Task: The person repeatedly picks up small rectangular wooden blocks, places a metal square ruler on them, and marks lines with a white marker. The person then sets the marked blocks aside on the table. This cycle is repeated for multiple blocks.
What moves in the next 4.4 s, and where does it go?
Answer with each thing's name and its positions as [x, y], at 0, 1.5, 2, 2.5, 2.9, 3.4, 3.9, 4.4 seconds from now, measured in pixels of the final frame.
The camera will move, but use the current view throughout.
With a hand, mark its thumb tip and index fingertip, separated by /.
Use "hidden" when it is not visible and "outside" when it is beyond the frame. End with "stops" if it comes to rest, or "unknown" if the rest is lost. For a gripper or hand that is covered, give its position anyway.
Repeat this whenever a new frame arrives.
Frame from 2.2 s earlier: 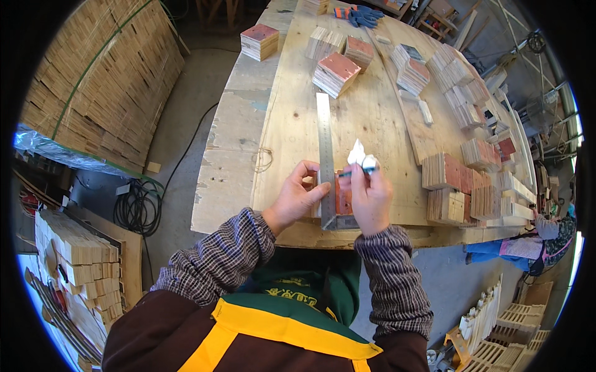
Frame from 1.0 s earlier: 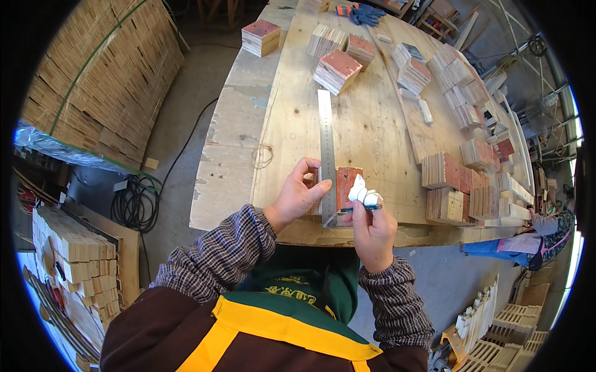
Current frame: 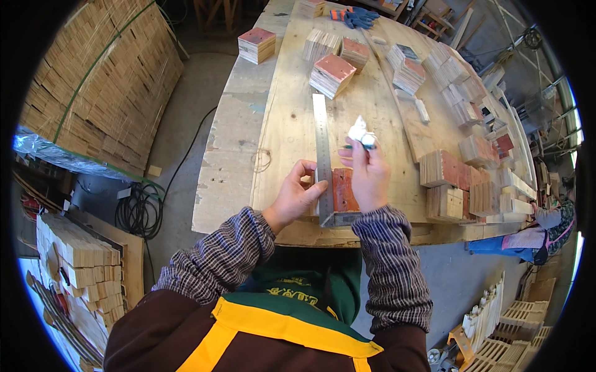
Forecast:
metal square ruler: [323, 164] [390, 164] [354, 158] [354, 152] [324, 163] [318, 162] stops
teal pencil: [360, 147] hidden hidden hidden hidden [375, 223] [364, 230] [363, 230]
left hand: [325, 184]/[321, 171] [321, 208]/[320, 151] [310, 185]/[329, 162] [325, 219]/[298, 171] [325, 212]/[307, 163] [321, 188]/[320, 164] stops
right hand: [356, 147]/[352, 141] [419, 220]/[421, 214] [401, 206]/[402, 200] [399, 205]/[399, 198] [381, 203]/[383, 195] [368, 204]/[372, 197] [355, 207]/[359, 202] [352, 208]/[357, 203]

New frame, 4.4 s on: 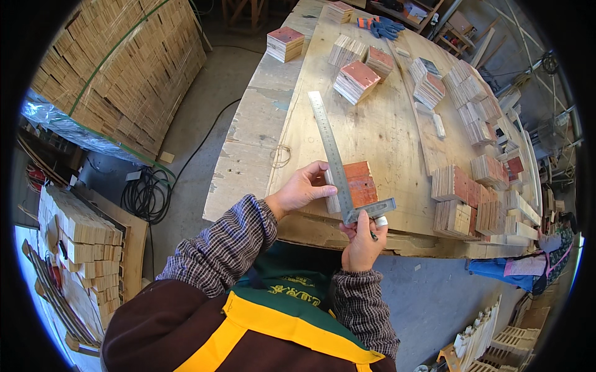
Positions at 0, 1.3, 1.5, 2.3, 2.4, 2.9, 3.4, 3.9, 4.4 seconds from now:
metal square ruler: [335, 164] [395, 185] [398, 186] [345, 164] [341, 164] [335, 164] stops
teal pencil: [373, 235] hidden hidden [389, 231] [386, 229] stops
red-topped plywood block with two holes: [354, 186] [342, 180] [346, 182] [352, 181] stops
left hand: [336, 192]/[336, 169] [328, 206]/[326, 149] [328, 200]/[344, 146] [326, 187]/[331, 172] [329, 188]/[332, 172] [337, 192]/[338, 168] stops
right hand: [365, 213]/[370, 208] [410, 240]/[408, 236] [411, 243]/[409, 238] [383, 207]/[384, 201] [380, 206]/[381, 199] [374, 204]/[375, 198] stops

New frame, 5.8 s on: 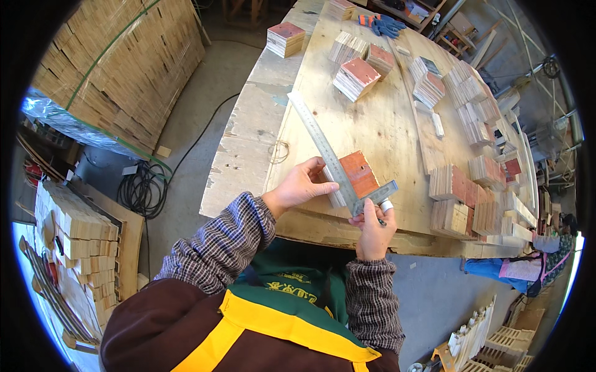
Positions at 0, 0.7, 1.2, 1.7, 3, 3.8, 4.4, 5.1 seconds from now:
metal square ruler: [331, 160] [330, 159] [332, 157] [336, 158] [327, 146] [328, 148] [333, 148] [333, 145]
teal pencil: hidden [380, 220] [384, 214] [388, 207] [366, 163] [375, 173] [375, 173] [361, 152]

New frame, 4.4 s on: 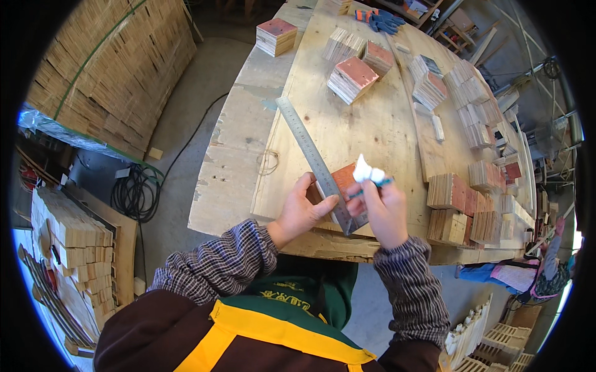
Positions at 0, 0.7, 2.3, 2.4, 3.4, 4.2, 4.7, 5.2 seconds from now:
metal square ruler: [322, 173] [319, 169] [329, 173] [336, 173] [359, 197] stops
teal pencil: [371, 188] [355, 164] hidden hidden hidden hidden [423, 297] hidden
red-topped plywood block with two holes: [341, 186] [341, 194] [340, 180] [339, 180] [359, 202] [379, 237] [397, 258] [476, 284]
left hand: [335, 198]/[328, 177] [336, 198]/[329, 178] [336, 214]/[323, 169] [338, 216]/[322, 168] [337, 253]/[344, 192] [363, 274]/[376, 220] [378, 284]/[397, 235] [339, 224]/[351, 196]
right hand: [367, 180]/[358, 181] [350, 156]/[345, 161] [386, 206]/[389, 203] [391, 208]/[394, 205] [401, 235]/[409, 231] [358, 286]/[417, 269] [383, 280]/[423, 275] [470, 292]/[480, 298]

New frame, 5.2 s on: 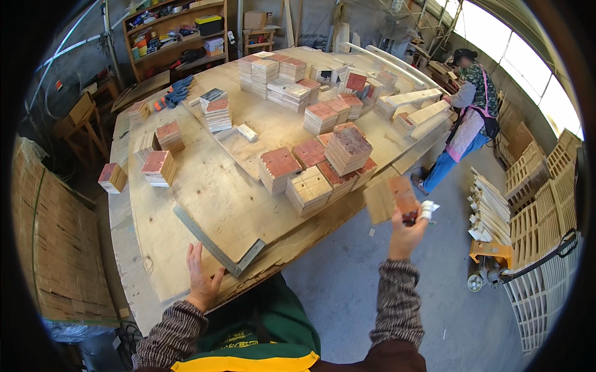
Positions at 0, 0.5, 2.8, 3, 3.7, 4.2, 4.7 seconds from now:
red-topped plywood block with two holes: [391, 199] [382, 143] hidden hidden [345, 131] stops
right hand: [394, 210]/[417, 201] [380, 149]/[399, 148] [243, 284]/[241, 273] [266, 247]/[265, 236] [263, 229]/[262, 221] [264, 234]/[261, 226] [257, 233]/[254, 224]

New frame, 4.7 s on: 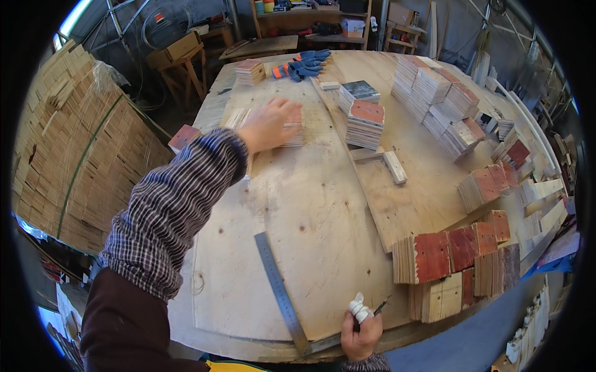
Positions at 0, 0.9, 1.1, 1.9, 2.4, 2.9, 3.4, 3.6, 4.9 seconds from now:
teal pencil: [378, 310] [374, 312] [378, 311] [375, 346] [376, 319] [373, 326] [372, 326] [369, 323] hidden
dark gray-topped plywood block: [359, 95] [332, 68] [271, 124] [192, 210] [195, 183] [333, 144] stops
reddish-brown-topped plywood block: [292, 128] [292, 128] [292, 128] [292, 128] [292, 128] [292, 128] [287, 113] [277, 93] [262, 366]
left hand: [295, 130]/[298, 108] [328, 61]/[309, 48] [243, 109]/[252, 94] [192, 217]/[178, 182] [193, 192]/[192, 153] [334, 148]/[329, 110] [280, 126]/[298, 91] [272, 110]/[286, 68] outside/[215, 325]
right hand: [351, 312]/[354, 305] [346, 317]/[350, 306] [352, 312]/[358, 302] [340, 345]/[353, 331] [350, 323]/[358, 311] [343, 327]/[351, 316] [341, 329]/[346, 319] [343, 326]/[351, 317] outside/[291, 363]

